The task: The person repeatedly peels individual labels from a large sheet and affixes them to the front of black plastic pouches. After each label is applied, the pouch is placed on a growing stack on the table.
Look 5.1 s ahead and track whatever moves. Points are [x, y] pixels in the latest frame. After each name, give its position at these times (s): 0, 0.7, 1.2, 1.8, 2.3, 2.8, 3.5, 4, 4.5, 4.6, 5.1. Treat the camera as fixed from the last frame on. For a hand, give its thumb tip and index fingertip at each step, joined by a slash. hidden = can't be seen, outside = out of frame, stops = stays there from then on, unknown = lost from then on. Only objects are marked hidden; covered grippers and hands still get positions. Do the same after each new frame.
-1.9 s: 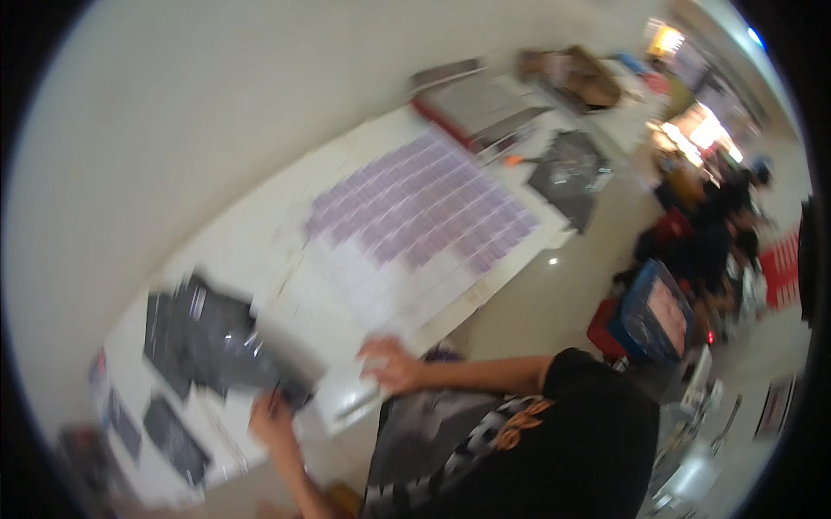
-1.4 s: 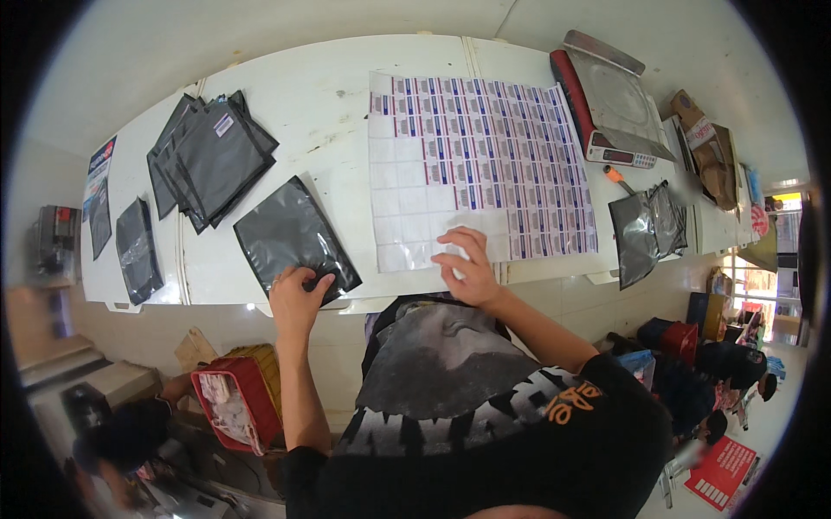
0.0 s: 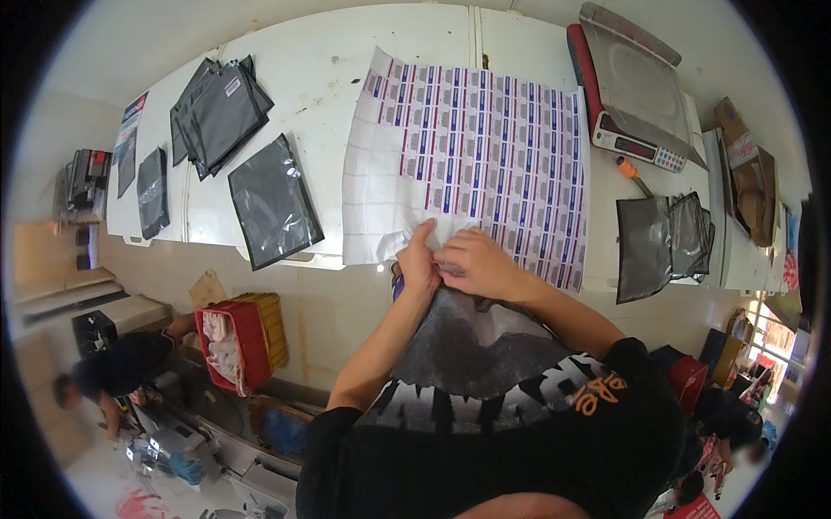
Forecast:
large sheet of labels: [465, 169] [464, 167] [472, 164] [463, 165] [468, 165] [463, 167] [460, 173] [460, 176] [448, 168] [445, 162] [445, 162]
small printed label: hidden hidden hidden hidden hidden [437, 193] [438, 201] [448, 193] [482, 155] [458, 184] [386, 257]
left hand: [432, 222]/[428, 219] [431, 216]/[425, 214] [443, 214]/[435, 207] [431, 207]/[420, 200] [437, 205]/[430, 197] [434, 205]/[424, 195] [433, 214]/[426, 205] [419, 212]/[414, 204] [403, 194]/[394, 182] [401, 239]/[390, 232] [375, 260]/[367, 236]
right hand: [447, 275]/[442, 262] [445, 211]/[444, 204] [449, 210]/[450, 206] [445, 202]/[443, 197] [446, 203]/[448, 200] [446, 201]/[445, 196] [444, 205]/[446, 204] [468, 183]/[469, 187] [502, 171]/[501, 164] [483, 201]/[477, 194] [411, 261]/[400, 257]

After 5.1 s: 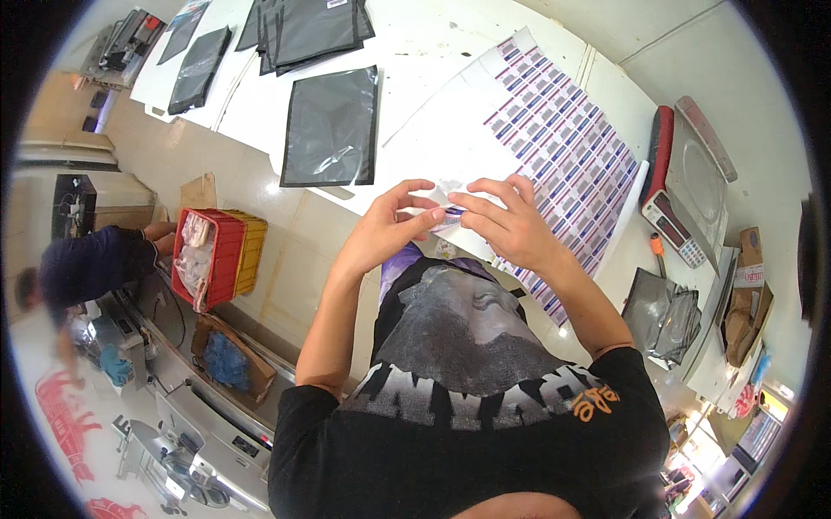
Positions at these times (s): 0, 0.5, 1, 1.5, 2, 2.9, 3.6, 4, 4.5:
small printed label: [449, 214] [359, 168] [318, 119] [356, 101] stops
left hand: [440, 212]/[432, 187] [364, 167]/[369, 160] [330, 125]/[330, 113] [361, 97]/[363, 90] [364, 99]/[360, 87] [360, 106]/[365, 98] [357, 118]/[358, 98] stops
right hand: [473, 227]/[467, 220] [402, 203]/[392, 190] [357, 141]/[362, 146] [380, 115]/[385, 123] [383, 117]/[391, 127] [380, 114]/[379, 96] [387, 112]/[386, 90] [389, 108]/[396, 80] [391, 105]/[396, 79]

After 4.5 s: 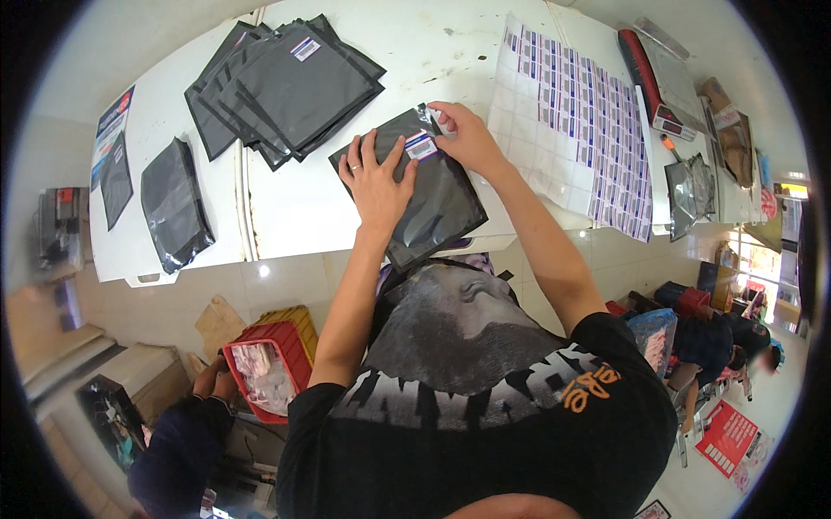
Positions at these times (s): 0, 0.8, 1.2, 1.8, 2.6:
left hand: [414, 162]/[402, 141] [348, 125]/[344, 123] [346, 150]/[342, 150] [341, 170]/[330, 159] [353, 169]/[339, 156]

